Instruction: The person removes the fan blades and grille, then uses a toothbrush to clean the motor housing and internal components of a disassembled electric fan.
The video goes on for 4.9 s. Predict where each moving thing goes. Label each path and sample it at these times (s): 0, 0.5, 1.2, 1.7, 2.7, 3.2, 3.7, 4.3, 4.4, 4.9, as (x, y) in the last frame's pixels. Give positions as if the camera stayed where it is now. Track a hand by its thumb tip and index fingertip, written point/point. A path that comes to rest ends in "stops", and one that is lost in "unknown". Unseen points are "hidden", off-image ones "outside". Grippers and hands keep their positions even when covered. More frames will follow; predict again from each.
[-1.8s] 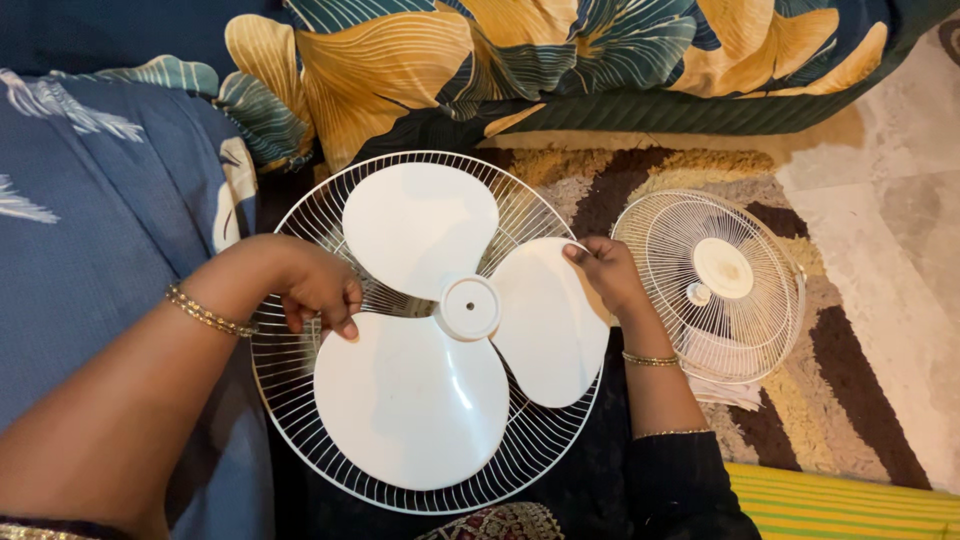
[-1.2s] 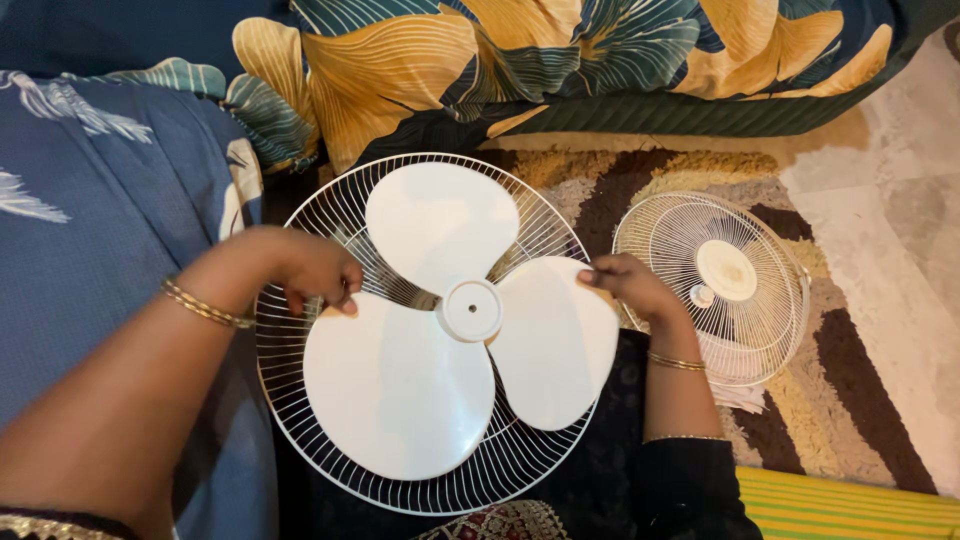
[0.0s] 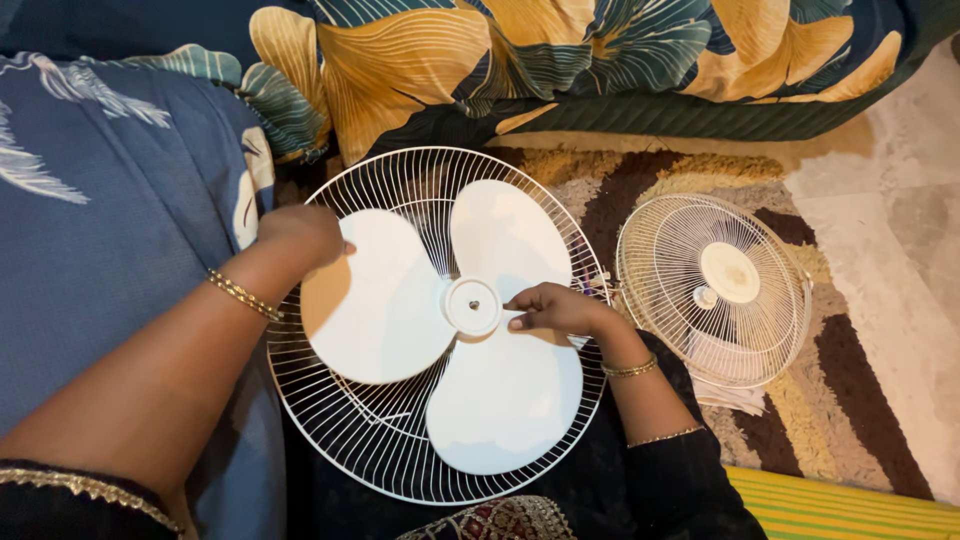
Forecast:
white three-blade fan propeller: (473, 306) (580, 207) (713, 248) (733, 268) (722, 276) stops
left hand: (357, 249)/(319, 240) (377, 137)/(379, 146) (401, 320)/(409, 297) (402, 322)/(403, 297) (361, 225)/(369, 179) (315, 218)/(305, 210) (310, 226)/(303, 216) (423, 316)/(433, 282) (422, 326)/(442, 286) (423, 337)/(436, 280)
right hand: (510, 327)/(499, 321) (607, 242)/(598, 238) (685, 260)/(695, 259) (711, 282)/(716, 276) (590, 284)/(607, 274) (569, 225)/(570, 215) (576, 245)/(587, 246) (437, 363)/(471, 282) (440, 359)/(466, 280) (451, 365)/(482, 279)

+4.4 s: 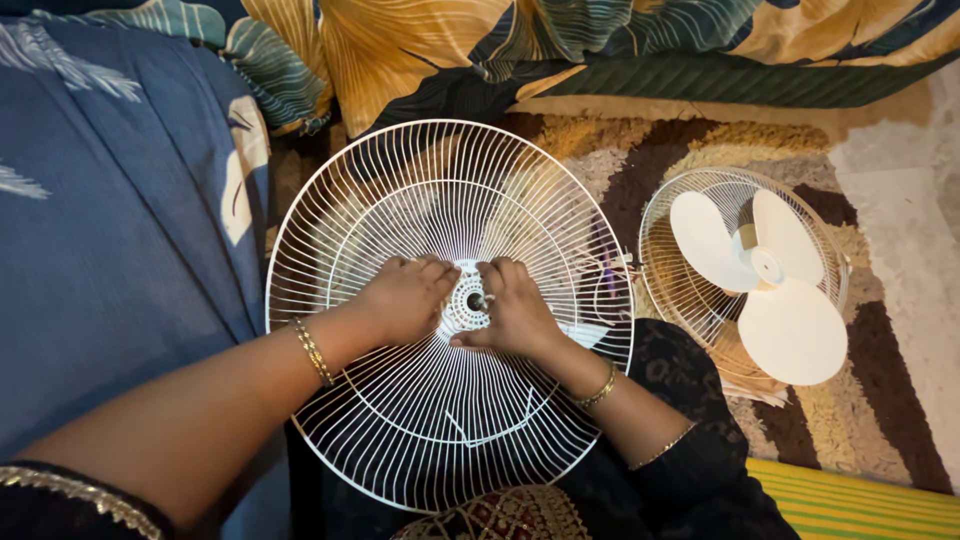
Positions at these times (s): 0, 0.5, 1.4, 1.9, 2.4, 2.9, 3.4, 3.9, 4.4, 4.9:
left hand: (433, 313)/(455, 269) (434, 325)/(449, 262) (432, 327)/(457, 254) (431, 331)/(455, 257) (432, 331)/(457, 261) (432, 327)/(457, 263) (429, 332)/(455, 261) stops
right hand: (452, 348)/(482, 262) (464, 354)/(498, 261) (445, 342)/(481, 253) (451, 345)/(485, 253) (461, 350)/(478, 257) (455, 349)/(481, 256) (474, 354)/(462, 258) (480, 344)/(481, 253) (480, 345)/(472, 257) (500, 339)/(477, 260)

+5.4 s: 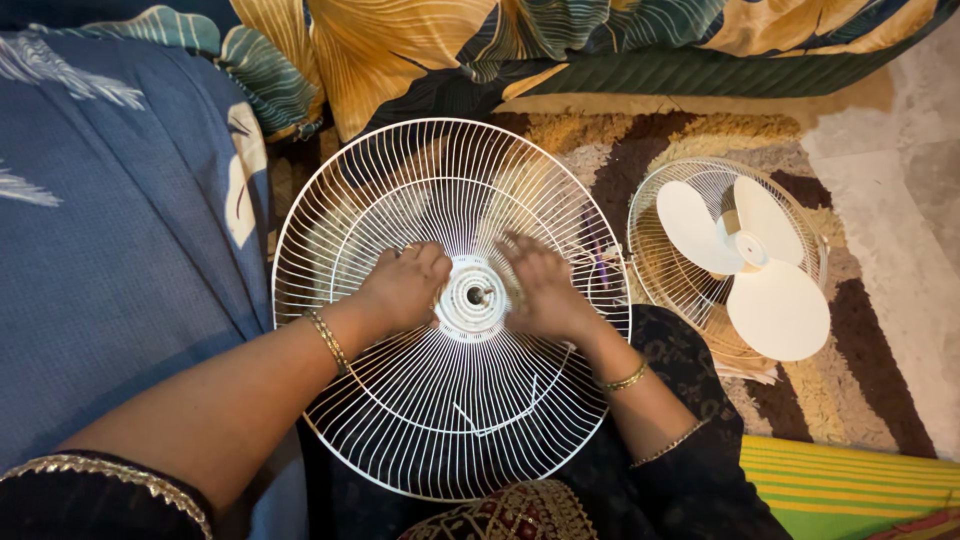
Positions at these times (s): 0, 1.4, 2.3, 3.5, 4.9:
white wire rear grille with open hub: (466, 300) (468, 305) (484, 289) (478, 275) (594, 198)
round white plastic lock nut: (473, 297) (505, 268) (785, 253) (845, 267) (845, 267)
left hand: (436, 329)/(441, 273) (435, 338)/(456, 246) (428, 337)/(462, 287) (391, 222)/(417, 172) (474, 96)/outside
right hand: (520, 309)/(500, 233) (491, 317)/(528, 219) (740, 244)/(811, 272) (572, 212)/(581, 195) (704, 207)/(680, 199)

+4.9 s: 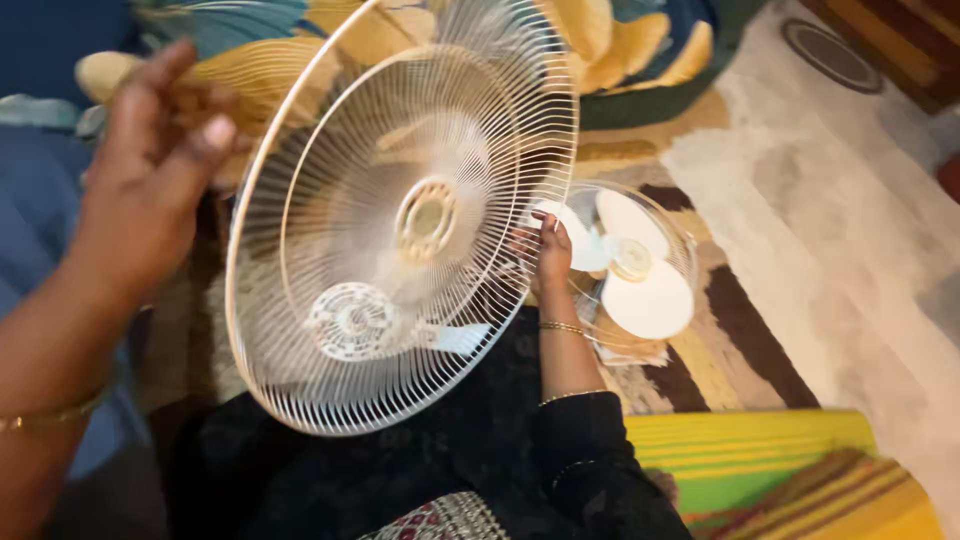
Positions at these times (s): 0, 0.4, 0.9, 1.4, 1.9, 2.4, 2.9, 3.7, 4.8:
white wire rear grille with open hub: (423, 219) (611, 112) (572, 173) (517, 207) (446, 208) (448, 219) (437, 223) stops
pale pink cloth: (633, 351) (633, 351) (633, 351) (633, 351) (633, 351) (633, 351) (633, 351) (642, 339) (590, 292)
left hand: (227, 137)/(193, 60) (330, 282)/(319, 238) (343, 336)/(356, 279) (345, 348)/(360, 298) (342, 352)/(355, 304) (343, 350)/(362, 304) (336, 347)/(357, 301) (365, 325)/(366, 309) (355, 316)/(361, 308)
right hand: (552, 216)/(534, 214) (617, 257)/(629, 243) (594, 263)/(610, 256) (576, 261)/(573, 259) (519, 234)/(524, 229) (515, 249)/(523, 248) (620, 277)/(624, 271) (618, 319)/(610, 313) (680, 313)/(664, 305)

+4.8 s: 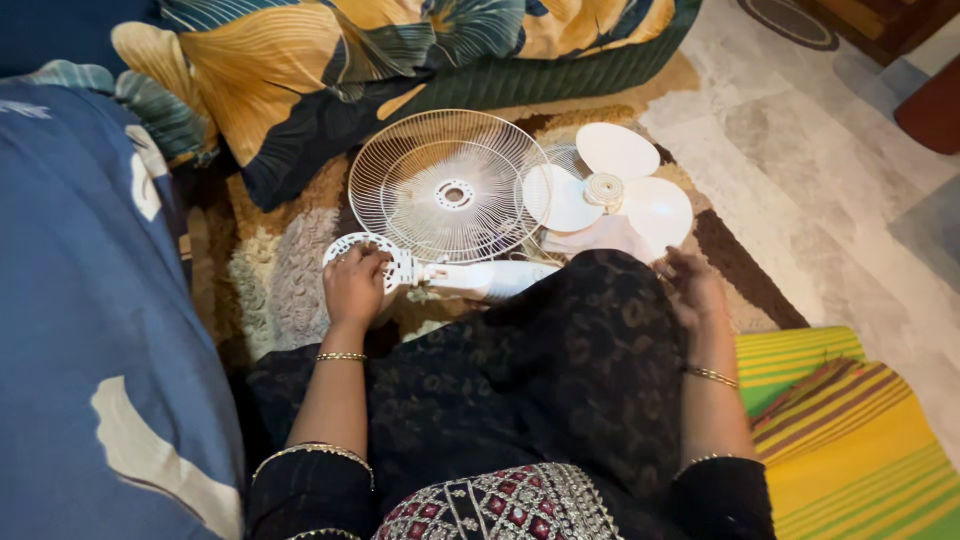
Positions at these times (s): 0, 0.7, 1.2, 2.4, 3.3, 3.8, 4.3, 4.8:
white fan motor housing with stand: (420, 274) (428, 277) (412, 276) (378, 288) (388, 293) (389, 288) (388, 288) (401, 290)
purple and pink toothbrush: hidden hidden hidden hidden hidden hidden (509, 156) (439, 176)
left hand: (382, 266)/(387, 259) (386, 268)/(393, 259) (371, 279)/(376, 268) (293, 285)/(308, 279) (310, 286)/(325, 292) (337, 272)/(332, 299) (336, 271)/(334, 298) (341, 275)/(333, 271)
right hand: (687, 253)/(672, 249) (702, 333)/(655, 258) (528, 211)/(492, 172) (479, 264)/(474, 256) (484, 221)/(483, 223) (519, 177)/(520, 185) (538, 168)/(534, 161) (485, 186)/(469, 175)

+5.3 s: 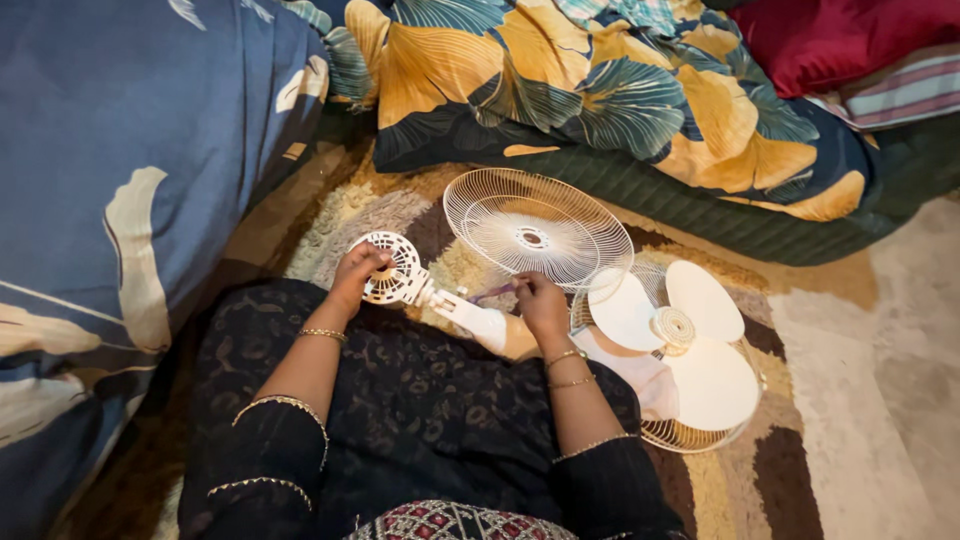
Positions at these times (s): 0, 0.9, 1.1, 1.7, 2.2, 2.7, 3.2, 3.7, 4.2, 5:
white fan motor housing with stand: (429, 295) (423, 301) (423, 303) (424, 319) (435, 299) (437, 292) (439, 295) (447, 297) (430, 315) (420, 308)
purple and pink toothbrush: (495, 291) hidden hidden hidden (482, 234) (479, 257) (456, 260) (470, 256) (478, 271) (439, 268)
left hand: (383, 255)/(383, 259) (392, 271)/(357, 242) (391, 272)/(360, 244) (389, 277)/(367, 252) (417, 276)/(392, 240) (417, 273)/(401, 248) (421, 277)/(416, 252) (427, 272)/(425, 252) (433, 276)/(429, 257) (401, 295)/(415, 257)
right hand: (516, 282)/(519, 278) (480, 308)/(480, 307) (481, 316)/(485, 315) (471, 346)/(479, 333) (521, 235)/(514, 232) (539, 234)/(522, 247) (503, 249)/(492, 269) (589, 374)/(577, 368) (572, 421)/(561, 416) (455, 292)/(456, 276)

